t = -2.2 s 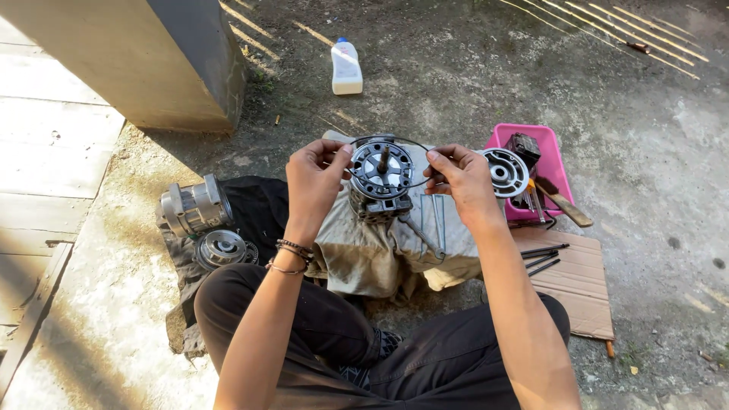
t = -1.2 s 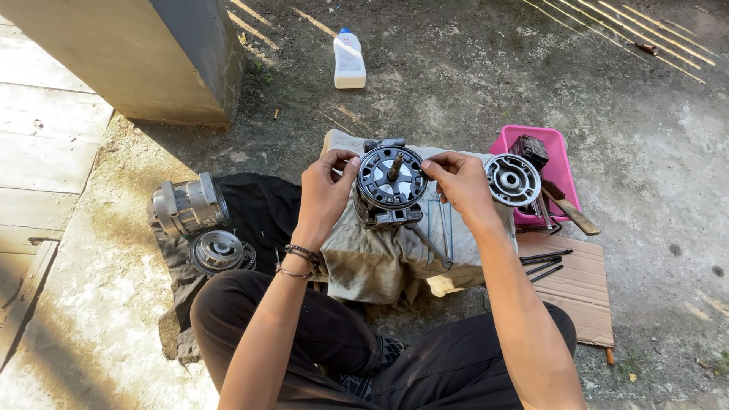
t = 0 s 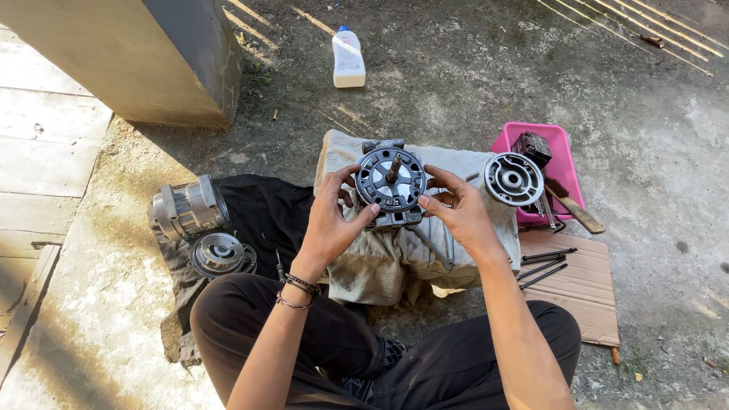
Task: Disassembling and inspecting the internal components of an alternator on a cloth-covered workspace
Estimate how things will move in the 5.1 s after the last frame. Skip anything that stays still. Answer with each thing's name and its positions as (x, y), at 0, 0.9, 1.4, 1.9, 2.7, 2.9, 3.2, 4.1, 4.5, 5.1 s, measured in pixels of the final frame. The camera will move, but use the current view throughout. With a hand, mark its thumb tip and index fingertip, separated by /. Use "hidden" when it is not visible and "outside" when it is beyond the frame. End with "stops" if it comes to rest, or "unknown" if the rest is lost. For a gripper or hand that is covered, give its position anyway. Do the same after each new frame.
left hand: (378, 206)/(360, 167) (392, 230)/(398, 213) (396, 228)/(395, 211) (356, 192)/(358, 166) (358, 202)/(352, 175) (343, 225)/(345, 205) (459, 313)/(464, 301) (521, 294)/(514, 299) (512, 299)/(509, 299) (498, 312)/(494, 300)
right hand: (419, 199)/(428, 166) (422, 217)/(414, 214) (419, 219)/(414, 212) (433, 191)/(430, 170) (486, 225)/(486, 214) (518, 247)/(511, 250) (505, 286)/(499, 279) (559, 285)/(509, 257) (564, 287)/(514, 255) (552, 285)/(515, 282)

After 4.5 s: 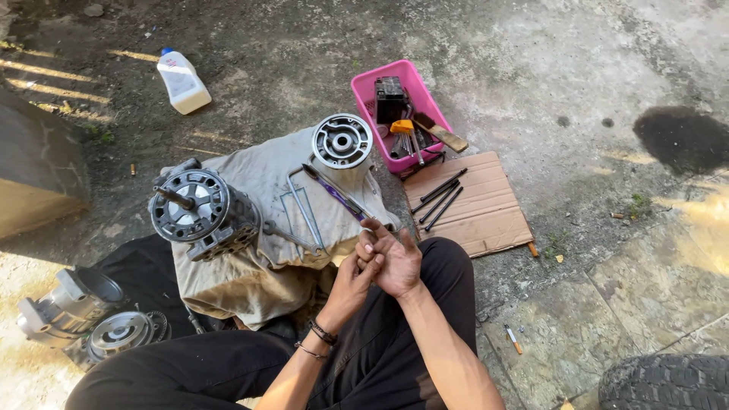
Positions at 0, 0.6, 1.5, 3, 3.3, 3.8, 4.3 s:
round metal end cover with tubular hub: (342, 141) (342, 141) (342, 141) (348, 169) (322, 201) (312, 215) (307, 234)
left hand: (380, 258)/(382, 258) (373, 275)/(374, 264) (251, 310)/(250, 284) (245, 272)/(248, 268) (246, 272)/(249, 267) (243, 266)/(246, 262) (242, 263)/(247, 261)
right hand: (409, 229)/(362, 218) (400, 231)/(370, 243) (377, 215)/(381, 217) (352, 176)/(366, 169) (320, 212)/(334, 186) (318, 228)/(327, 193) (320, 229)/(320, 212)

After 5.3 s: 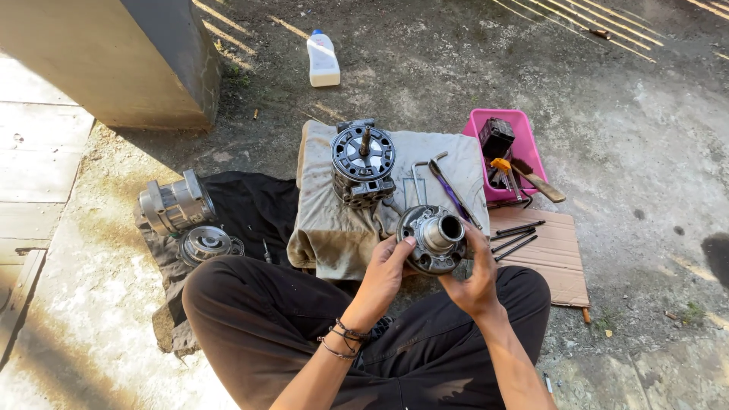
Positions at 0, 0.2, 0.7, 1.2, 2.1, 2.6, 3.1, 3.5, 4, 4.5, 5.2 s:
round metal end cover with tubular hub: (433, 238) (431, 238) (431, 245) (435, 258) (444, 265) (440, 264) (446, 261) (500, 172) (476, 166) stops
left hand: (412, 235)/(423, 244) (408, 232)/(421, 240) (400, 244)/(414, 240) (415, 255)/(426, 245) (414, 265)/(431, 254) (413, 261)/(427, 256) (417, 272)/(432, 258) (386, 257)/(394, 259) (331, 218)/(340, 224) (323, 176)/(323, 167) (324, 168)/(323, 161)
right hand: (431, 257)/(461, 224) (421, 284)/(461, 213) (410, 292)/(457, 219) (410, 304)/(460, 226) (417, 305)/(445, 246) (417, 283)/(449, 237) (426, 277)/(461, 238) (483, 174)/(519, 156) (461, 165)/(495, 150) (476, 165)/(510, 156) (463, 214)/(467, 210)

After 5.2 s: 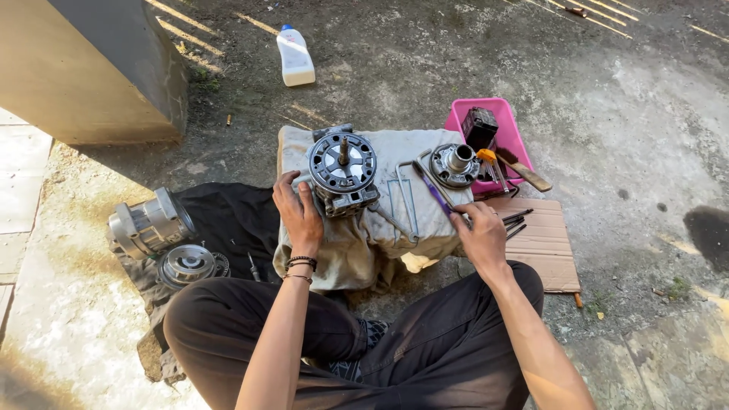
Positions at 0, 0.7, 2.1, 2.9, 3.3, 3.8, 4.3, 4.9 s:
small brown strip of sandpaper: (423, 175) (374, 135) (360, 146) (357, 151) (355, 148) (348, 143) (357, 149) (359, 146)
left hand: (302, 182)/(301, 173) (352, 158)/(338, 131) (355, 161)/(353, 152) (356, 160)/(353, 154) (356, 164)/(355, 156) (359, 165)/(356, 158) (357, 162)/(357, 157) (360, 163)/(359, 151)
right hand: (452, 216)/(456, 211) (365, 137)/(370, 133) (360, 156)/(358, 142) (344, 182)/(357, 143) (345, 170)/(351, 134) (340, 172)/(347, 134) (348, 179)/(357, 142) (350, 170)/(360, 142)

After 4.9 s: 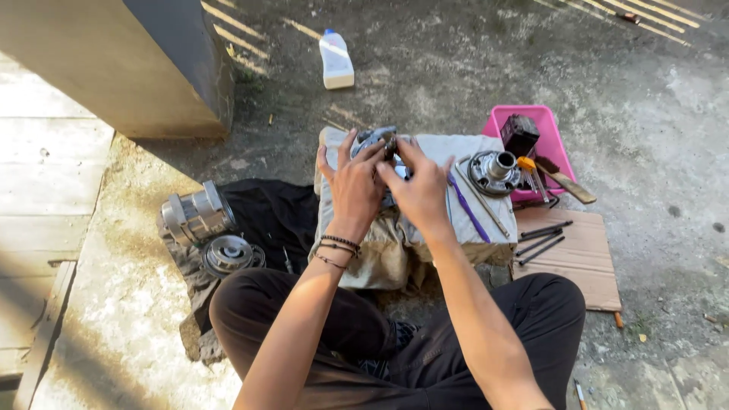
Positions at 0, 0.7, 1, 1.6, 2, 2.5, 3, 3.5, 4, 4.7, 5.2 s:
small brown strip of sandpaper: (390, 146) (394, 149) (419, 155) (392, 149) (391, 148) (393, 147) (397, 141) (402, 135) (394, 142) (402, 143) (394, 143)
right hand: (380, 169)/(391, 141) (386, 163)/(392, 145) (425, 167)/(423, 155) (383, 153)/(399, 156) (382, 153)/(399, 155) (381, 152)/(401, 152) (396, 152)/(411, 150) (401, 140)/(416, 140) (394, 147)/(391, 137) (405, 152)/(396, 136) (403, 158)/(398, 136)

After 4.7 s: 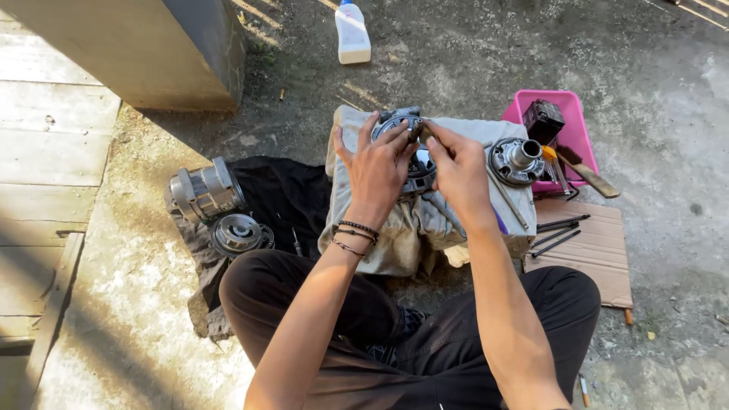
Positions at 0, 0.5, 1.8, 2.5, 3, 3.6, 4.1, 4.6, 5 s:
small brown strip of sandpaper: (428, 132) (420, 133) (420, 140) (411, 134) (409, 137) (408, 136) (411, 137) (416, 139) (418, 139)
left hand: (417, 144)/(413, 134) (417, 148)/(414, 135) (414, 156)/(415, 144) (412, 157)/(414, 148) (410, 157)/(409, 156) (436, 187)/(372, 142) (437, 187)/(376, 140) (438, 180)/(380, 135) (436, 183)/(378, 133)
right hand: (432, 142)/(422, 125) (430, 148)/(425, 125) (425, 175)/(424, 131) (414, 158)/(411, 120) (412, 153)/(408, 130) (410, 151)/(408, 128) (420, 149)/(416, 130) (422, 150)/(418, 134) (434, 150)/(424, 139)

